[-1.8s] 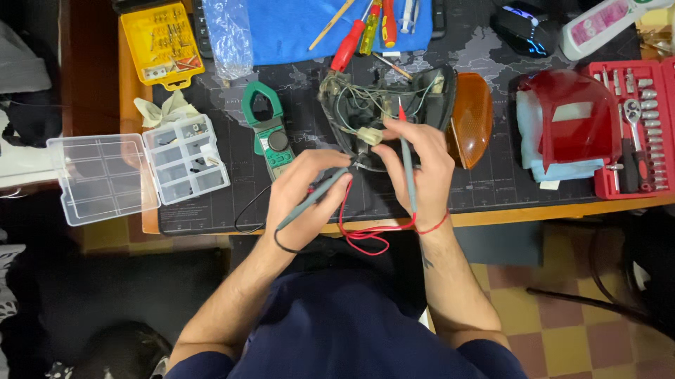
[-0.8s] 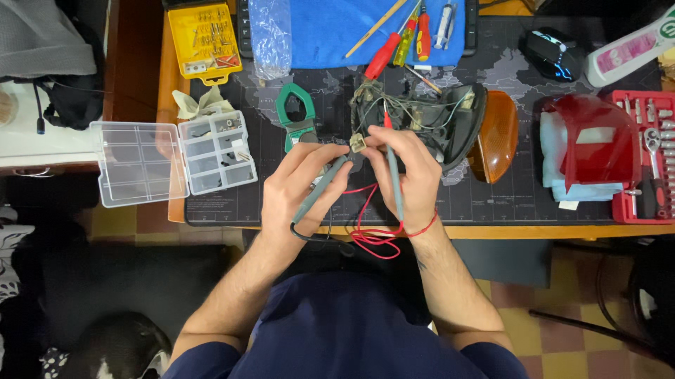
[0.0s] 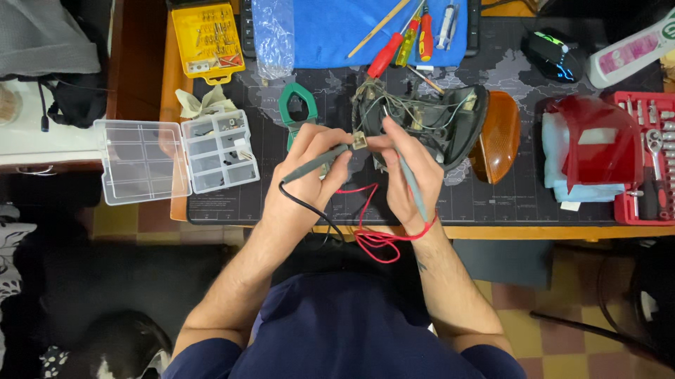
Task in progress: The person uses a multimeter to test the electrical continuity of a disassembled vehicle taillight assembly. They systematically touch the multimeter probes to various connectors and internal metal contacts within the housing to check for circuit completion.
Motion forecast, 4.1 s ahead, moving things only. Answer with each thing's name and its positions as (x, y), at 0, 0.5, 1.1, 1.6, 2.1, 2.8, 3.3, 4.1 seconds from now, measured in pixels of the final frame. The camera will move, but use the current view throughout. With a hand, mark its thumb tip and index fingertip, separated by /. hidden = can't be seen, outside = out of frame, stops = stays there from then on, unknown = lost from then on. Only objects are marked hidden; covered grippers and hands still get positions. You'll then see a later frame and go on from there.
grey test probe with black lead: (316, 163) (332, 169) (339, 177) (336, 176) (333, 178) (337, 181) (346, 185) (352, 186)
grey and red test probe with red lead: (408, 177) (450, 181) (435, 182) (425, 189) (416, 194) (416, 195) (429, 194) (416, 206)
cream wiring connector plug: (359, 140) (367, 140) (374, 142) (371, 142) (368, 145) (368, 146) (375, 144) (380, 146)
left hand: (347, 152)/(350, 141) (357, 155)/(361, 142) (367, 160)/(370, 146) (363, 160)/(366, 147) (360, 161)/(361, 152) (360, 162)/(364, 154) (371, 165)/(372, 154) (376, 167)/(373, 157)
right hand: (389, 149)/(384, 124) (407, 163)/(390, 145) (390, 157)/(386, 145) (383, 163)/(380, 149) (381, 166)/(376, 154) (378, 165)/(375, 154) (392, 162)/(388, 152) (390, 166)/(386, 160)

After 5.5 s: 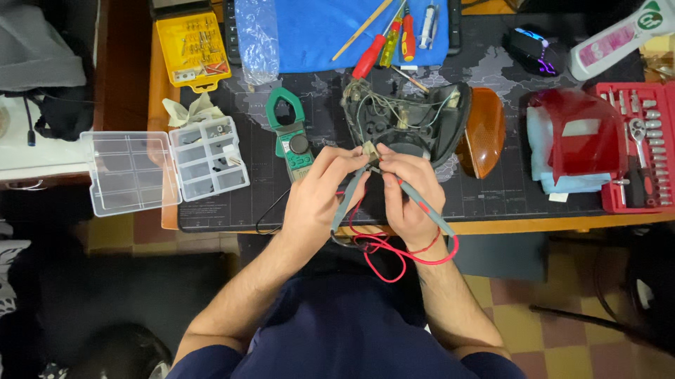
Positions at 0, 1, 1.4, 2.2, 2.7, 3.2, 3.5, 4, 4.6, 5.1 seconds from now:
grey test probe with black lead: (349, 196) (339, 208) (326, 162) (328, 77) (339, 87) (327, 85) (318, 83) (320, 86) (322, 93) (334, 127)
grey and red test probe with red lead: (419, 202) (477, 141) (463, 135) (434, 125) (423, 135) (419, 134) (446, 118) (449, 113) (429, 130) (442, 117)
black taillight housing with wiring: (407, 124) (407, 124) (407, 124) (398, 116) (392, 134) (382, 139) (380, 136) (383, 134) (382, 138) (384, 142)
cream wiring connector plug: (370, 152) (385, 138) stops
left hand: (373, 172)/(363, 157) (366, 183)/(373, 173) (355, 140)/(363, 125) (361, 64)/(371, 48) (370, 79)/(377, 71) (355, 81)/(367, 84) (348, 75)/(360, 81) (354, 80)/(365, 87) (354, 84)/(365, 91) (381, 113)/(374, 105)
right hand: (387, 170)/(380, 163) (465, 116)/(454, 98) (436, 111)/(433, 100) (420, 116)/(417, 109) (406, 134)/(408, 123) (395, 132)/(402, 124) (409, 115)/(425, 111) (417, 105)/(426, 102) (404, 130)/(414, 124) (406, 112)/(429, 107)

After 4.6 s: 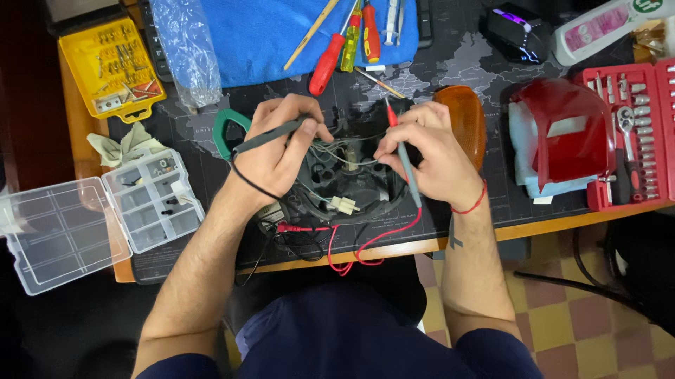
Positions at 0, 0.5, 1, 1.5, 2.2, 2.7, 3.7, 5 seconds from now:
grey test probe with black lead: (271, 135) (291, 171) (279, 166) (285, 163) (268, 153) (245, 148) (257, 148) (254, 152)
grey and red test probe with red lead: (403, 156) (416, 147) (417, 145) (409, 154) (403, 151) (408, 150) (374, 164) (392, 157)
left hand: (309, 121)/(324, 124) (345, 148)/(336, 141) (336, 146)/(323, 138) (319, 155)/(318, 139) (311, 132)/(302, 118) (281, 128)/(279, 116) (294, 125)/(280, 113) (300, 122)/(279, 120)
right hand: (376, 155)/(385, 150) (375, 140)/(400, 135) (384, 138)/(399, 132) (385, 154)/(386, 144) (379, 149)/(384, 141) (385, 148)/(388, 139) (351, 159)/(352, 149) (360, 150)/(365, 146)

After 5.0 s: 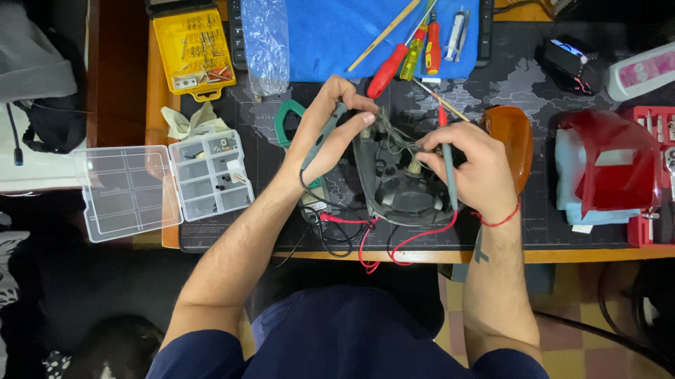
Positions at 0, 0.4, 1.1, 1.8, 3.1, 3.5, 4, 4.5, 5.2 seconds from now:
grey test probe with black lead: (323, 136) (317, 141) (333, 157) (315, 140) (349, 184) (335, 117) (347, 115) (345, 115) (337, 117)
grey and red test probe with red lead: (448, 159) (449, 162) (412, 151) (440, 143) (394, 184) (408, 159) (430, 162) (431, 164) (419, 171)
black taillight housing with wiring: (413, 168) (415, 171) (425, 169) (433, 168) (429, 172) (424, 167) (424, 166) (422, 167) (420, 171)
left hand: (369, 115)/(352, 110) (374, 119)/(351, 113) (377, 122)/(387, 105) (376, 124)/(401, 109) (375, 131)/(386, 123) (341, 96)/(357, 85) (366, 111)/(374, 97) (354, 117)/(369, 101) (358, 111)/(366, 115)
right hand: (417, 149)/(423, 145) (413, 173)/(420, 147) (382, 146)/(395, 134) (406, 134)/(424, 123) (379, 158)/(368, 165) (377, 155)/(395, 148) (397, 146)/(411, 146) (395, 151)/(411, 150) (386, 160)/(398, 158)

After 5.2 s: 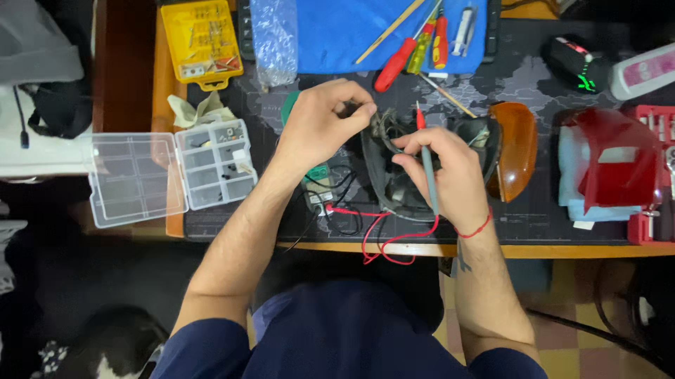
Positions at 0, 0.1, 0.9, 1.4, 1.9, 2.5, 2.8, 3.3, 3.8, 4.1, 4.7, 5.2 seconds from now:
grey test probe with black lead: (347, 108) (344, 112) (256, 214) (256, 214) (277, 193) (307, 161) (293, 169) (300, 150) (305, 136) (301, 137) (286, 204) (313, 189)
grey and red test probe with red lead: (427, 163) (422, 165) (429, 178) (433, 179) (436, 178) (447, 177) (447, 176) (446, 178) (444, 183) (442, 183) (443, 190) (442, 200)
green clamp multimeter: (310, 156) (310, 156) (315, 146) (329, 115) (342, 78) (339, 85) stops
black taillight housing with wiring: (428, 163) (428, 161) (438, 165) (438, 166) (439, 164) (442, 164) (442, 163) (442, 166) (442, 169) (443, 168) (446, 171) (446, 175)
left hand: (368, 103)/(376, 107) (367, 105)/(372, 110) (339, 160)/(291, 138) (348, 126)/(316, 93) (363, 87)/(322, 52) (329, 165)/(322, 155) (297, 257)/(309, 254) (272, 209)/(299, 173) (300, 142)/(318, 136) (310, 148)/(309, 143) (299, 214)/(304, 218) (317, 190)/(345, 168)
right hand: (395, 152)/(407, 150) (392, 154)/(402, 154) (402, 162)/(412, 164) (406, 166)/(416, 167) (408, 167)/(420, 169) (417, 157)/(429, 161) (418, 155)/(430, 158) (417, 163)/(432, 163) (411, 168)/(428, 170) (409, 168)/(426, 170) (410, 173)/(428, 176) (409, 181)/(427, 184)

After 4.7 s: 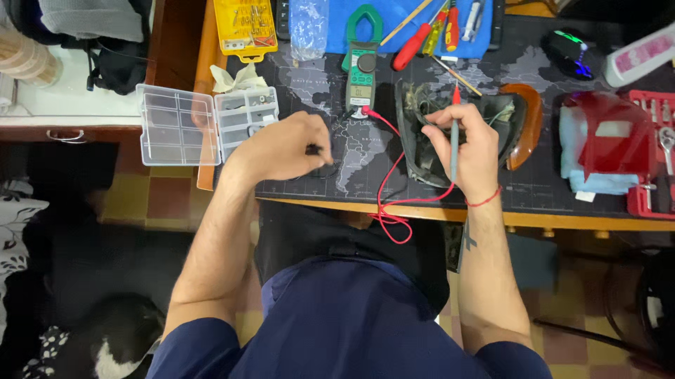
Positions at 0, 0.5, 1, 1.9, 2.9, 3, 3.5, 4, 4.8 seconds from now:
grey test probe with black lead: (312, 151) (340, 129) (381, 107) (370, 95) (360, 141) (361, 138) stops
grey and red test probe with red lead: (455, 138) (454, 146) (455, 146) (445, 140) (523, 167) (533, 160) (521, 167) (526, 164) (526, 170)
black taillight housing with wiring: (457, 131) (457, 133) (455, 136) (447, 128) (439, 133) stops
cream wiring connector plug: hidden hidden hidden hidden (464, 134) (464, 134) (464, 134) (463, 149) (458, 154)
left hand: (324, 158)/(328, 163) (345, 127)/(370, 109) (394, 99)/(406, 90) (391, 97)/(399, 92) (377, 125)/(380, 119) stops
right hand: (426, 124)/(442, 124) (424, 130)/(441, 131) (424, 132)/(440, 133) (420, 129)/(429, 127) (509, 144)/(506, 119) (515, 140)/(512, 118) (492, 150)/(496, 149) (500, 153)/(495, 158) (489, 160)/(490, 163)

